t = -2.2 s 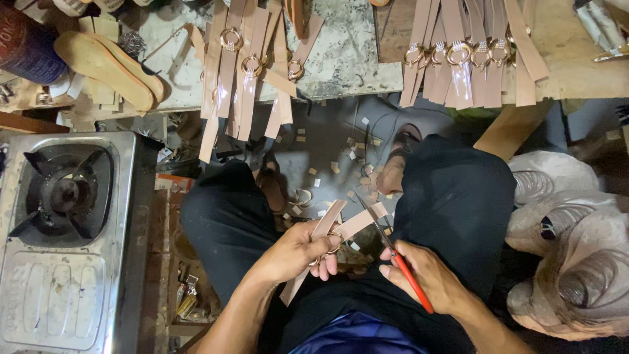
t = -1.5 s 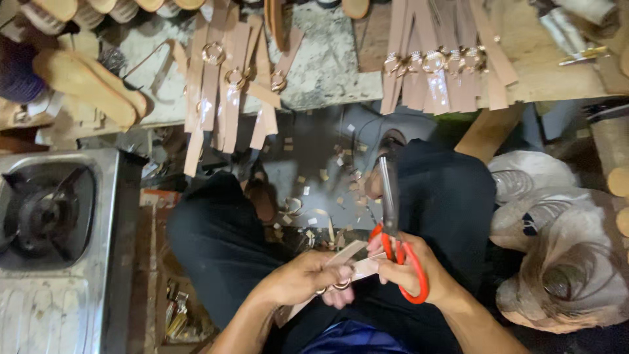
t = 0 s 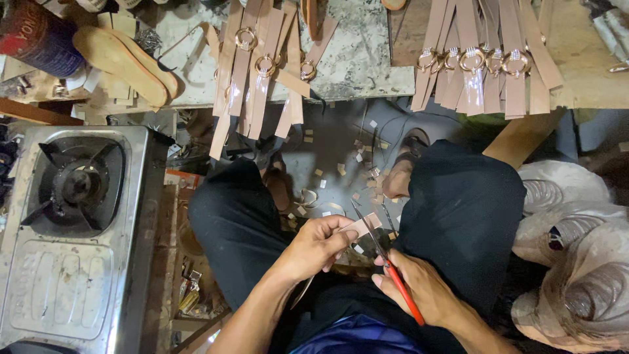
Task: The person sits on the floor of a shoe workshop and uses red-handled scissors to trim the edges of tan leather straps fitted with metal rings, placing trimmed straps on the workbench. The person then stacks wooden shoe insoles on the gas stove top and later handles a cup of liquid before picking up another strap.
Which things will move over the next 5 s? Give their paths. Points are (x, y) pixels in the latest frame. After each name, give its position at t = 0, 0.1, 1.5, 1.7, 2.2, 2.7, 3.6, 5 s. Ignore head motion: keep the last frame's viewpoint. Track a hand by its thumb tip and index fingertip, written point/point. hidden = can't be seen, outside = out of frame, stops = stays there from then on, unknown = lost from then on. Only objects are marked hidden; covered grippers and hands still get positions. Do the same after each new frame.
red-handled scissors: (387, 264) (386, 263) (544, 144) (468, 190) (423, 212) (401, 194) (379, 201) (404, 204)
tan strap with metal ring: (329, 244) (328, 243) (496, 25) stops
tan strap with metal ring: hidden hidden hidden hidden hidden hidden (222, 30) (362, 254)
left hand: (354, 233)/(360, 235) (353, 231)/(359, 234) (324, 215)/(326, 198) (283, 165)/(277, 149) (246, 72)/(227, 52) (248, 52)/(236, 39) (217, 58)/(222, 55) (313, 259)/(339, 267)
right hand: (374, 280)/(380, 264) (375, 278)/(381, 267) (508, 139)/(514, 139) (439, 196)/(446, 187) (406, 208)/(421, 202) (403, 204)/(410, 186) (383, 210)/(389, 192) (385, 227)/(385, 203)

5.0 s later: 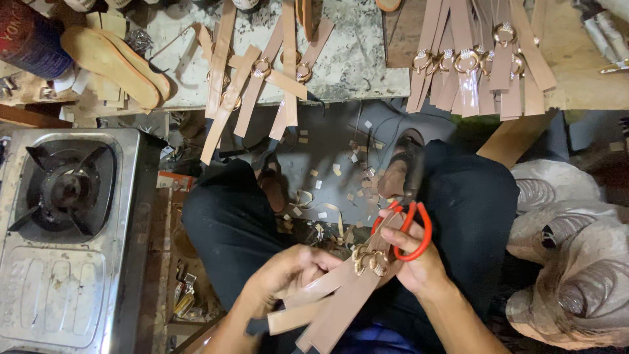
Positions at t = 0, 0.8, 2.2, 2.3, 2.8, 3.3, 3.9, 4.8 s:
red-handled scissors: (408, 208) (383, 259) (409, 226) (389, 244) (372, 255) (368, 254) (365, 254) (383, 247)
tan strap with metal ring: (366, 260) (309, 245) (310, 219) (303, 212) (312, 217) stops
tan strap with metal ring: (370, 262) (301, 249) (297, 226) (290, 221) (299, 225) (298, 228) stops
tan strap with metal ring: (374, 264) (304, 249) (293, 225) (288, 221) (295, 223) (294, 226) stops
tan strap with metal ring: (374, 267) (334, 290) hidden hidden hidden hidden hidden hidden
left hand: (317, 265)/(343, 272) (311, 239)/(309, 231) (319, 221)/(316, 216) (311, 214)/(308, 211) (321, 217)/(318, 215) (322, 218)/(321, 221) stops
right hand: (388, 232)/(389, 208) (365, 284)/(365, 266) (377, 254)/(385, 237) (371, 268)/(375, 254) (357, 275)/(362, 256) (355, 275)/(359, 255) (351, 274)/(355, 254) (364, 260)/(364, 262)

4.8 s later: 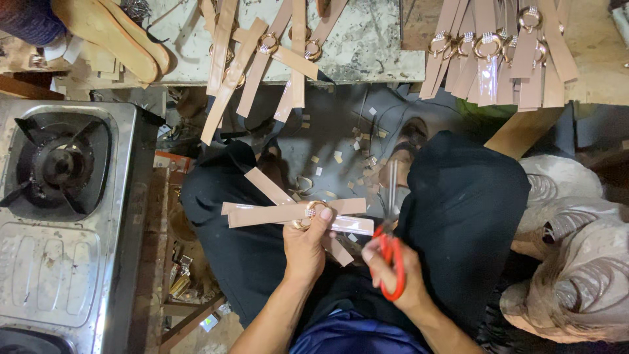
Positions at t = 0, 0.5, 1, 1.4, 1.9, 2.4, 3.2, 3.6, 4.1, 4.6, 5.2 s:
red-handled scissors: (389, 241) (515, 200) (461, 187) (374, 246) (371, 244) (367, 246) (368, 249) (398, 227) (503, 198) (501, 165) (375, 247)
tan strap with metal ring: (317, 210) (382, 188) (521, 26) stops
tan strap with metal ring: (301, 219) (325, 234) (300, 216) (304, 203) (298, 204) (306, 208) (305, 208) (309, 214) (370, 170) (490, 48) (490, 48)
tan strap with metal ring: (300, 218) (323, 230) (297, 219) (301, 205) (296, 209) (303, 212) (304, 215) (309, 215) (321, 238) (321, 237) (317, 205)
left hand: (328, 212)/(325, 213) (351, 240)/(347, 239) (329, 218)/(320, 212) (330, 198)/(318, 191) (322, 198)/(313, 195) (331, 203)/(321, 202) (330, 204)/(322, 203) (336, 215)/(329, 212) (339, 236)/(346, 237) (333, 236)/(328, 222) (330, 204)/(311, 194)
right hand: (368, 253)/(368, 255) (441, 217)/(447, 204) (428, 203)/(432, 194) (357, 268)/(362, 248) (355, 264)/(362, 243) (351, 264)/(359, 250) (352, 265)/(360, 260) (372, 242)/(373, 236) (435, 216)/(436, 210) (464, 168)/(477, 157) (358, 269)/(365, 250)

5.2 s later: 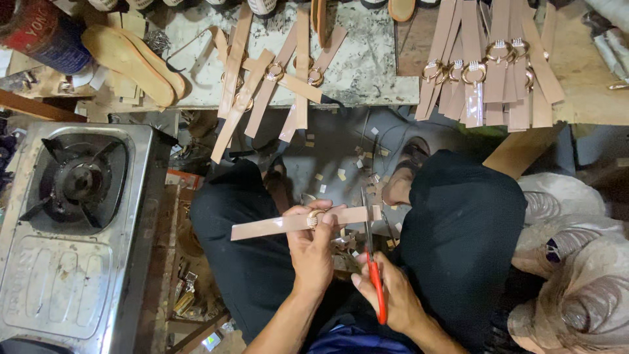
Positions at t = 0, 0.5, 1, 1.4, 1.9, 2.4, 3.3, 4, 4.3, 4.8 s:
red-handled scissors: (371, 260) (368, 259) (367, 258) (403, 239) (603, 103) (509, 226) (548, 275) (537, 250) (512, 219) (434, 226)
tan strap with metal ring: (316, 219) (313, 222) (306, 219) (336, 240) (527, 59) stops
tan strap with metal ring: hidden hidden hidden hidden hidden hidden hidden hidden (361, 192) (392, 239)
left hand: (327, 216)/(310, 207) (323, 220)/(305, 209) (315, 215)/(298, 207) (348, 244)/(344, 232) (358, 261)/(359, 242) (352, 180)/(347, 168) (327, 239)/(319, 238) (328, 232)/(322, 230) (355, 209)/(355, 211) (347, 261)/(365, 235)
right hand: (355, 281)/(362, 263) (354, 278)/(359, 261) (352, 276)/(359, 277) (372, 258)/(373, 240) (547, 112)/(564, 103) (475, 212)/(490, 211) (507, 256)/(521, 265) (484, 248)/(489, 250) (477, 212)/(490, 212) (427, 230)/(414, 229)

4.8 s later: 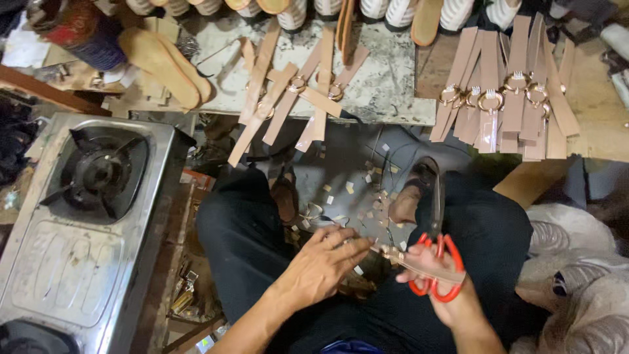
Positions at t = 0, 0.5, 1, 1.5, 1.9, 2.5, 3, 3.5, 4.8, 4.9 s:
red-handled scissors: (435, 246) (430, 264) (403, 259) (378, 293) (381, 282) (383, 284) (428, 278) (583, 198) (427, 243) (426, 244)
tan strap with metal ring: (393, 255) (391, 276) (357, 263) (314, 236) (319, 241) (314, 241) (360, 267) (560, 101) stops
left hand: (349, 272)/(368, 248) (372, 291)/(374, 278) (359, 268)/(364, 261) (330, 236)/(321, 224) (336, 243)/(328, 231) (332, 241)/(324, 229) (365, 293)/(368, 263) (343, 232)/(344, 214) (256, 81)/(249, 75) (247, 82)/(235, 60)
right hand: (428, 249)/(415, 247) (400, 293)/(400, 272) (382, 287)/(390, 263) (362, 310)/(368, 293) (365, 305)/(369, 286) (367, 303)/(374, 304) (395, 294)/(397, 278) (547, 187)/(552, 187) (418, 254)/(436, 239) (419, 255)/(435, 239)

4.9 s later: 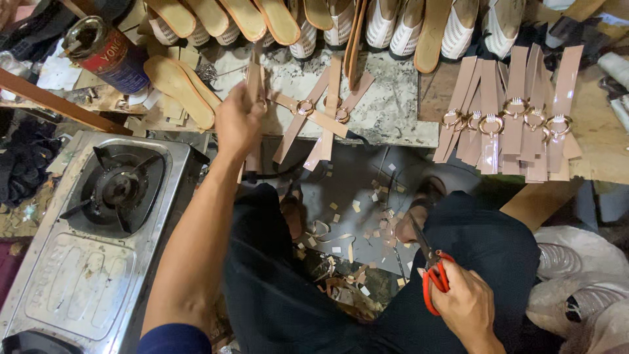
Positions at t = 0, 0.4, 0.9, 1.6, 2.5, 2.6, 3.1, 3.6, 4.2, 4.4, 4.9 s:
red-handled scissors: (430, 265) (429, 276) (486, 266) (528, 288) (454, 266) (443, 269) (385, 300) (384, 299) (384, 300) (384, 300) (425, 284)
tan strap with metal ring: (255, 96) (282, 165) (387, 293) (422, 269) (358, 254) (336, 239) (327, 241) (333, 246) (333, 247) (331, 247) (359, 281)
bunch of tan ringed straps: (254, 110) (274, 180) (330, 314) (346, 274) (344, 278) (338, 269) (330, 266) (332, 270) (334, 273) (334, 273) (345, 307)
left hand: (258, 107)/(247, 88) (273, 174)/(274, 150) (331, 329)/(352, 277) (368, 277)/(367, 266) (363, 264)/(367, 266) (344, 246)/(349, 247) (340, 248)/(341, 244) (346, 254)/(346, 250) (345, 255)/(347, 252) (343, 253)/(346, 251) (366, 296)/(373, 295)
right hand: (424, 276)/(439, 260) (413, 277)/(428, 264) (444, 273)/(452, 257) (490, 278)/(498, 272) (418, 276)/(425, 261) (406, 281)/(411, 269) (366, 319)/(374, 301) (366, 316)/(374, 298) (368, 318)/(373, 306) (370, 317)/(374, 309) (396, 302)/(396, 285)

